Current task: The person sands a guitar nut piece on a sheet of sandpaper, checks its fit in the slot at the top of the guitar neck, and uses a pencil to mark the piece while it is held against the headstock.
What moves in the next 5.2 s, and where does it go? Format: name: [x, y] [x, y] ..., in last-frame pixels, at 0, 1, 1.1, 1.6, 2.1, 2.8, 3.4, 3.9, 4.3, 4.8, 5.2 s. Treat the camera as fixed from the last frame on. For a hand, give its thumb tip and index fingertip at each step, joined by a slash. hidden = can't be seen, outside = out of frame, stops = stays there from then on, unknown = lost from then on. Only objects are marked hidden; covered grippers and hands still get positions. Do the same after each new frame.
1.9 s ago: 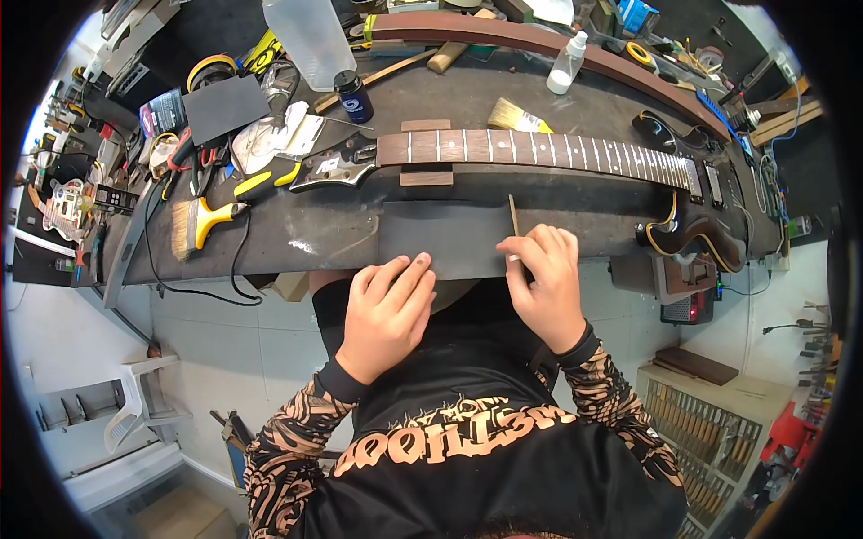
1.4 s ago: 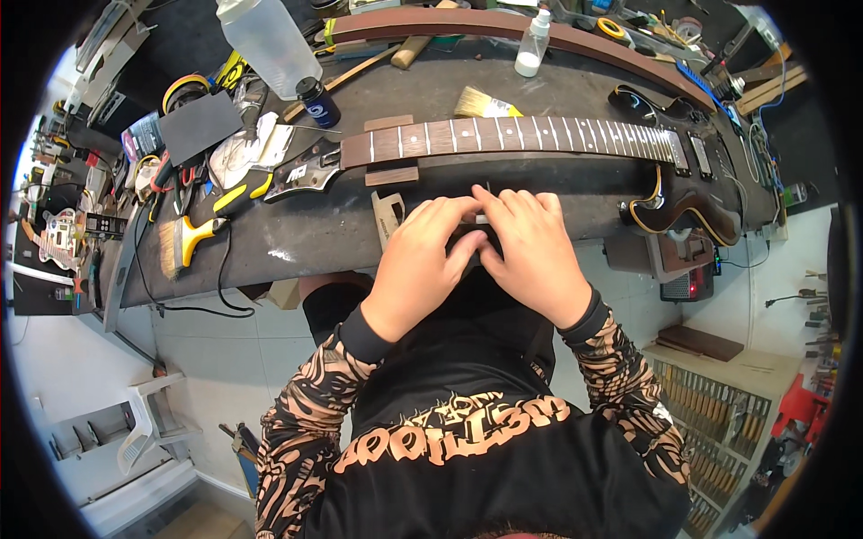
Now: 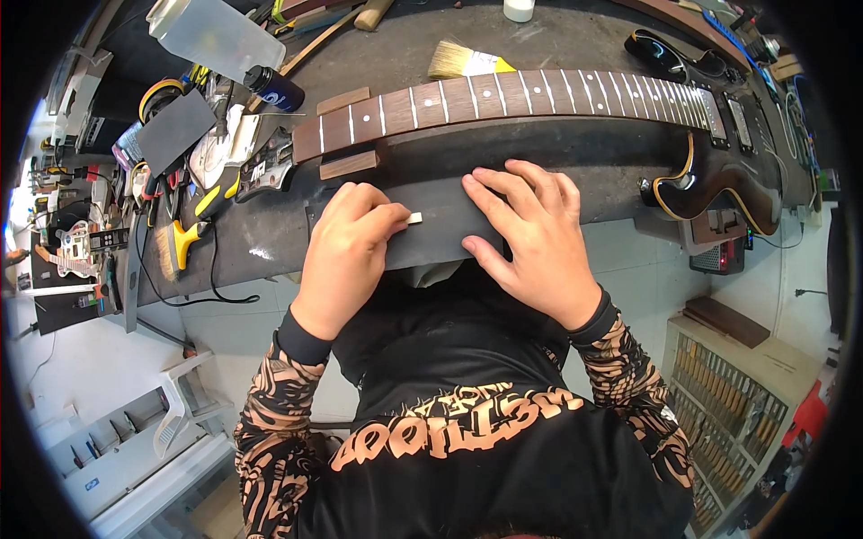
small white guitar nut: [411, 218] [454, 208] [401, 215] [470, 208] [435, 202] [435, 212] [414, 218] [472, 209] [419, 215] [475, 213] [355, 224]
curled sandpaper sheet with tan backing: [438, 226] [454, 230] [455, 231] [462, 231] [441, 227] [444, 229] [434, 226] [436, 227] [437, 227] [426, 224] [417, 221]
left hand: [396, 222]/[400, 215] [424, 213]/[431, 205] [389, 221]/[392, 213] [443, 216]/[457, 205] [415, 211]/[418, 199] [415, 220]/[423, 208] [388, 227]/[404, 212] [434, 225]/[452, 208] [391, 228]/[405, 211] [441, 230]/[459, 212] [347, 227]/[350, 221]

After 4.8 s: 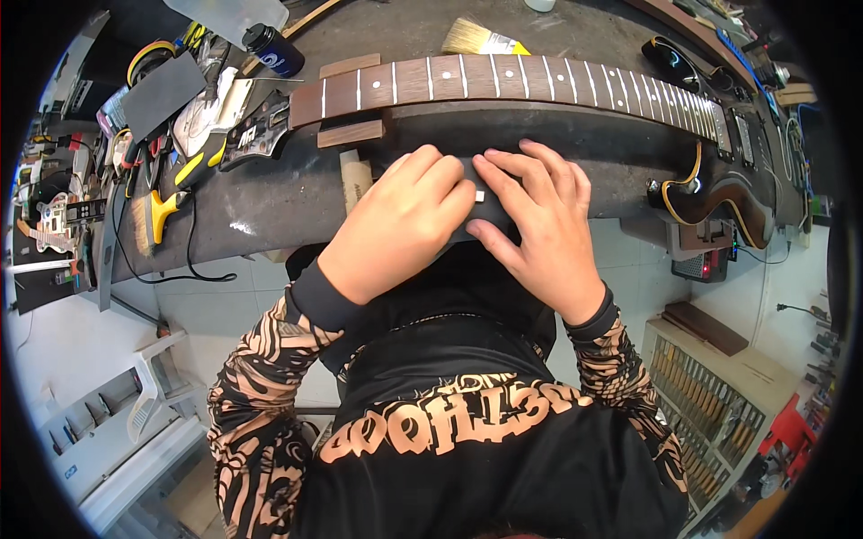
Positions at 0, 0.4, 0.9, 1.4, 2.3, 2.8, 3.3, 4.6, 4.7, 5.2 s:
small white guitar nut: [479, 197] [352, 198] [325, 238] [317, 275] [601, 313] [627, 362] [636, 380] hidden hidden [620, 417]
curled sandpaper sheet with tan backing: [425, 204] [416, 201] [405, 190] [448, 182] [649, 345] [673, 459] [661, 438] [664, 438] [664, 437] [646, 469]
clear plastic drawer with white handle: hidden hidden hidden hidden hidden [670, 417] [670, 417] [675, 434] [676, 434] [671, 447]
left hand: [441, 211]/[463, 194] [343, 200]/[346, 194] [297, 247]/[343, 218] [291, 288]/[326, 254] [619, 312]/[598, 300] [646, 410]/[637, 412] [634, 386]/[627, 386] [626, 412]/[623, 409] [624, 413]/[621, 410] [622, 418]/[619, 414]

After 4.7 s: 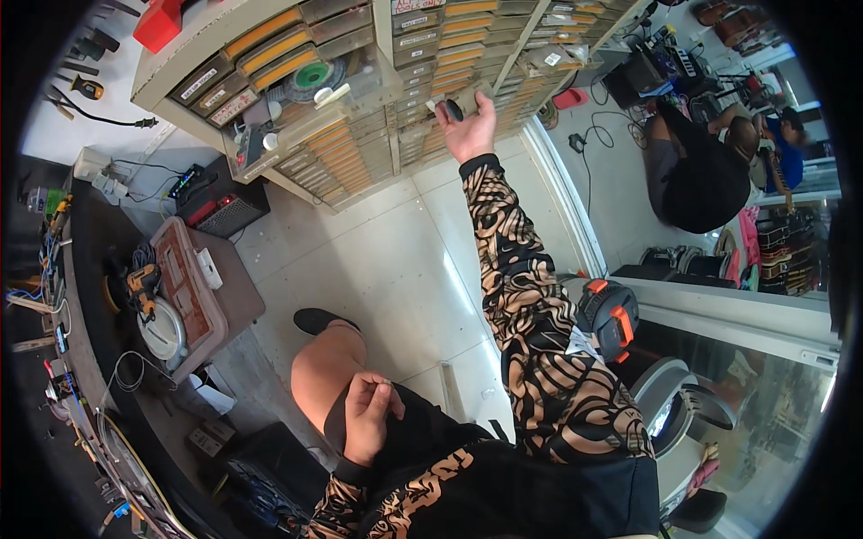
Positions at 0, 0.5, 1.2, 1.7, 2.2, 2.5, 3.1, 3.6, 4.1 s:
small white guitar nut: hidden [396, 377] [392, 379] [388, 379] [378, 378] [376, 408] [372, 480] [352, 498] [338, 518]
curled sandpaper sheet with tan backing: [458, 106] [521, 127] [434, 111] hidden hidden hidden hidden hidden hidden
clear plastic drawer with white handle: [436, 102] [452, 124] [452, 124] [451, 116] [434, 102] [434, 102] [434, 102] [434, 102] hidden
left hand: [384, 384]/[385, 382] [394, 379]/[395, 377] [387, 381]/[390, 379] [386, 383]/[388, 379] [373, 382]/[377, 377] [362, 394]/[360, 386] [365, 479]/[366, 471] [350, 496]/[354, 489] [337, 525]/[340, 523]
right hand: [479, 91]/[461, 91] [507, 127]/[513, 123] [441, 132]/[440, 112] [454, 136]/[443, 104] [428, 144]/[437, 126] [372, 358]/[374, 347] [383, 494]/[387, 484] [362, 513]/[366, 499] [367, 534]/[360, 528]

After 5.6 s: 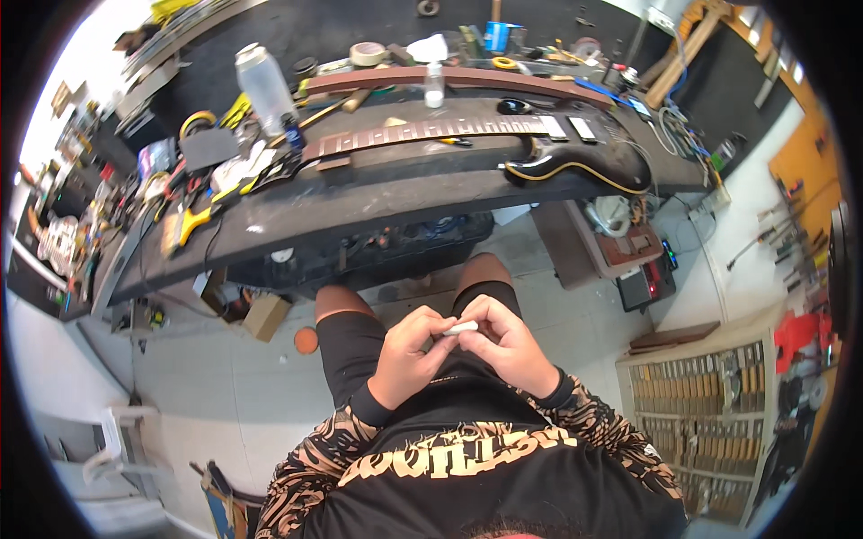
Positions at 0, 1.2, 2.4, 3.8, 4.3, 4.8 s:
small white guitar nut: [461, 327] [286, 183] [305, 154] [307, 152] hidden hidden
left hand: [460, 337]/[455, 322] [289, 208]/[277, 187] [306, 171]/[300, 152] [305, 165]/[302, 155] stops
right hand: [464, 334]/[460, 323] [422, 377]/[424, 376] [390, 292]/[388, 290] [422, 195]/[417, 191] [422, 193]/[417, 190] [421, 187]/[415, 186]

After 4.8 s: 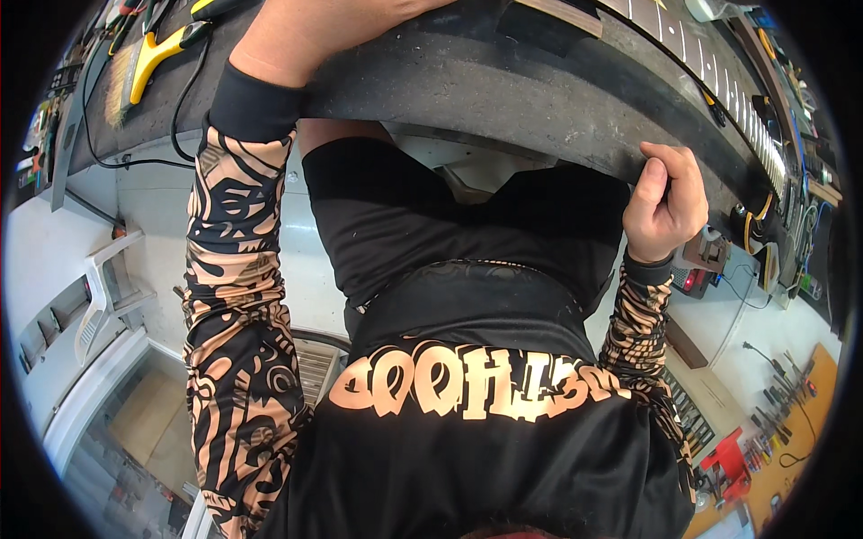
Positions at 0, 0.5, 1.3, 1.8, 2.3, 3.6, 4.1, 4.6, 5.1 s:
black electric guitar: [690, 54] [692, 49] [761, 97] [750, 55] [760, 99] [765, 106] [764, 112] [765, 117] [757, 111]
right hand: [653, 151]/[647, 143] [690, 75]/[641, 53] [754, 157]/[736, 86] unknown

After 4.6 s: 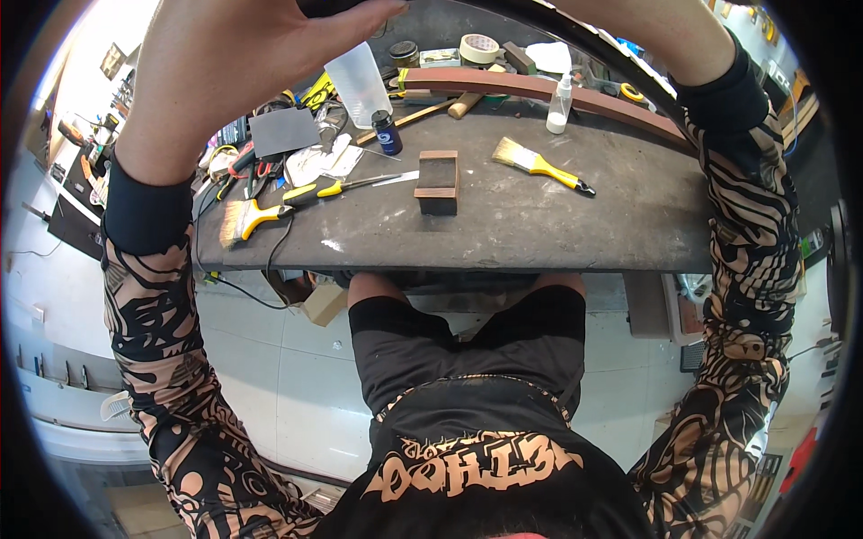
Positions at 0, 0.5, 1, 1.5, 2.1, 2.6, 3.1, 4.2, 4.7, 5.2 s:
small white guitar nut: hidden hidden hidden hidden hidden hidden hidden [385, 103] [391, 142] [399, 157]
black electric guitar: [641, 73] [634, 78] [626, 73] [617, 72] [628, 82] [645, 95] [644, 96] [633, 139] [578, 122] [558, 122]
left hand: [379, 5]/outside [362, 8]/outside [360, 8]/outside [376, 5]/outside outside [408, 5]/outside [415, 0]/outside [373, 130]/[387, 104] [382, 183]/[387, 157] [391, 199]/[392, 167]
right hand: outside outside outside outside [441, 17]/[478, 13] [446, 8]/[476, 3] [454, 18]/outside [413, 122]/[400, 87] [418, 164]/[420, 137] [425, 180]/[407, 136]

